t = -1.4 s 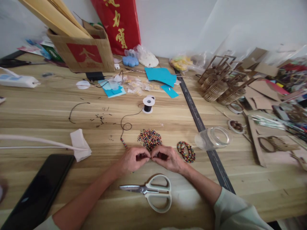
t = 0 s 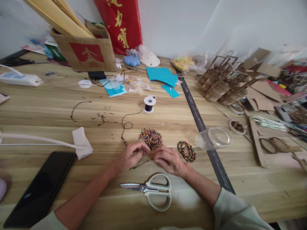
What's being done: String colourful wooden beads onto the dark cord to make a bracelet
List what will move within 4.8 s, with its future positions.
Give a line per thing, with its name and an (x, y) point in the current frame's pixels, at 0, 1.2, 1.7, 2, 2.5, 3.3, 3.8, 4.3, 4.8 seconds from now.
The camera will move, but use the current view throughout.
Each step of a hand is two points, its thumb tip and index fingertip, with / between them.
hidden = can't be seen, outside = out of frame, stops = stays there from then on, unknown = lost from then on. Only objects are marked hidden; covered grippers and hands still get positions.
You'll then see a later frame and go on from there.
dark cord strung with beads: (125, 143) (125, 139) (125, 134) (118, 147) (114, 143) (116, 146) stops
left hand: (144, 152)/(149, 155) (141, 152)/(140, 156) (139, 146)/(138, 150) (147, 158)/(146, 161) (138, 148)/(138, 151) (148, 155)/(148, 158) (150, 154)/(151, 157) (149, 151)/(151, 154) (149, 150)/(150, 153)
right hand: (156, 162)/(153, 162) (166, 142)/(165, 150) (162, 147)/(161, 149) (161, 147)/(162, 150) (160, 153)/(161, 155) (159, 151)/(159, 152) (160, 150)/(159, 151) (157, 151)/(155, 149) (157, 151)/(154, 149)

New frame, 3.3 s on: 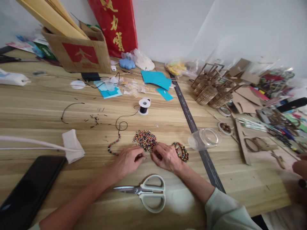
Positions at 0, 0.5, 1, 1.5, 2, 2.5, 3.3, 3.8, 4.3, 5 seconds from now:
left hand: (142, 156)/(142, 160) (144, 156)/(146, 158) (143, 153)/(145, 156) (144, 152)/(145, 155) (145, 152)/(146, 155) (145, 153)/(146, 156) stops

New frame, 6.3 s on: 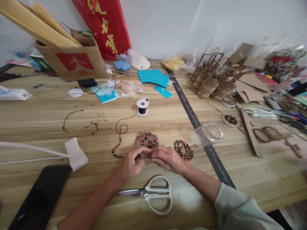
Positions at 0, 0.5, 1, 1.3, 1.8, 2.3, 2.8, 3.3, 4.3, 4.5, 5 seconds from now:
left hand: (142, 159)/(151, 155) (148, 156)/(149, 158) (146, 153)/(147, 155) (145, 152)/(146, 154) (146, 152)/(146, 154) (146, 152)/(147, 154) (146, 153)/(147, 155) (147, 155)/(148, 158) stops
right hand: (153, 161)/(152, 161) (157, 153)/(154, 153) (157, 151)/(157, 153) (156, 152)/(155, 153) (155, 152)/(153, 152) (154, 153)/(152, 152) (153, 153)/(151, 152) (155, 153)/(154, 154) (153, 157)/(151, 157) stops

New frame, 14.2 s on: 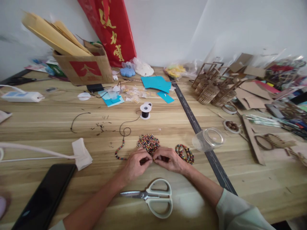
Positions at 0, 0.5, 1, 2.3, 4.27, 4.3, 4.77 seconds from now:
left hand: (150, 160)/(152, 163) (150, 160)/(151, 163) (149, 161)/(152, 162) (150, 161)/(152, 160) (65, 187)/(38, 182) (65, 187)/(38, 182) (64, 186)/(33, 183)

